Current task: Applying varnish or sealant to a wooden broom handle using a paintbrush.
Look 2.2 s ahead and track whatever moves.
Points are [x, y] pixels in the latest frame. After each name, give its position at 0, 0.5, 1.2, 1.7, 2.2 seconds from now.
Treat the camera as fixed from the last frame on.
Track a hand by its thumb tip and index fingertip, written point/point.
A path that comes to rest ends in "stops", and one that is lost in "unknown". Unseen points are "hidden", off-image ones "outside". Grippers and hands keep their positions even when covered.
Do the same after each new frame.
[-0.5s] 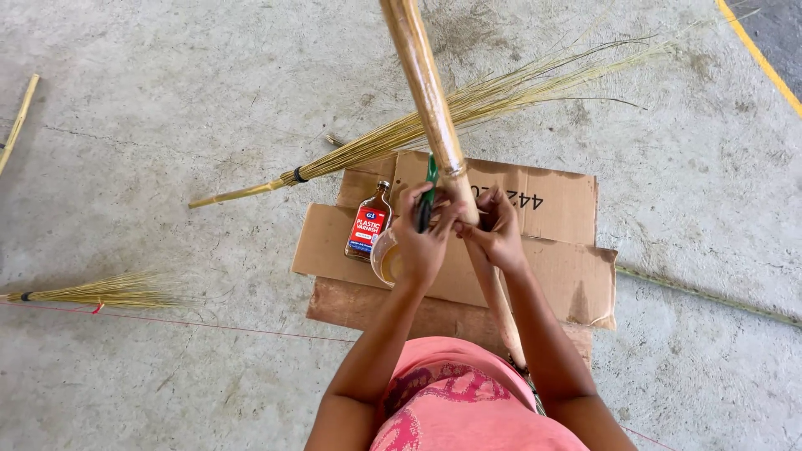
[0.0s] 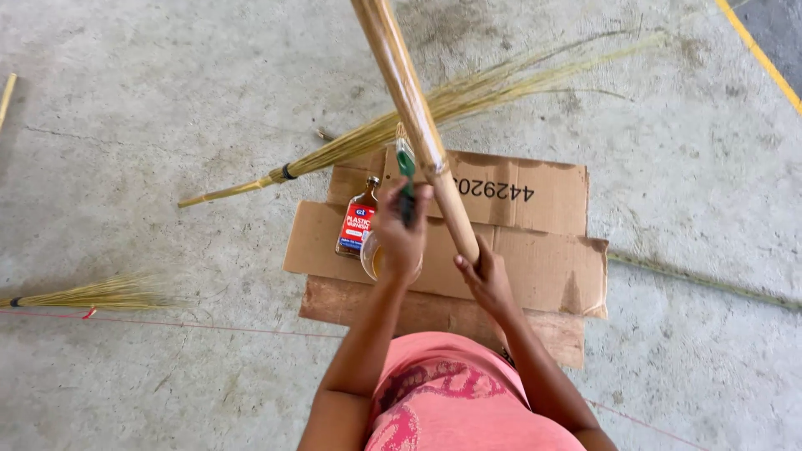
broom with bamboo handle: [444, 188] [447, 181] [451, 180] [449, 184] [455, 210]
green-handled paintbrush: [405, 169] [358, 169] [359, 165] [357, 156] [359, 188]
left hand: [428, 193]/[410, 182] [352, 196]/[343, 179] [352, 178]/[351, 165] [344, 169]/[343, 156] [348, 195]/[349, 189]
right hand: [455, 259]/[468, 240] [456, 213]/[456, 222] [458, 201]/[451, 206] [454, 197]/[445, 202] [470, 225]/[469, 248]

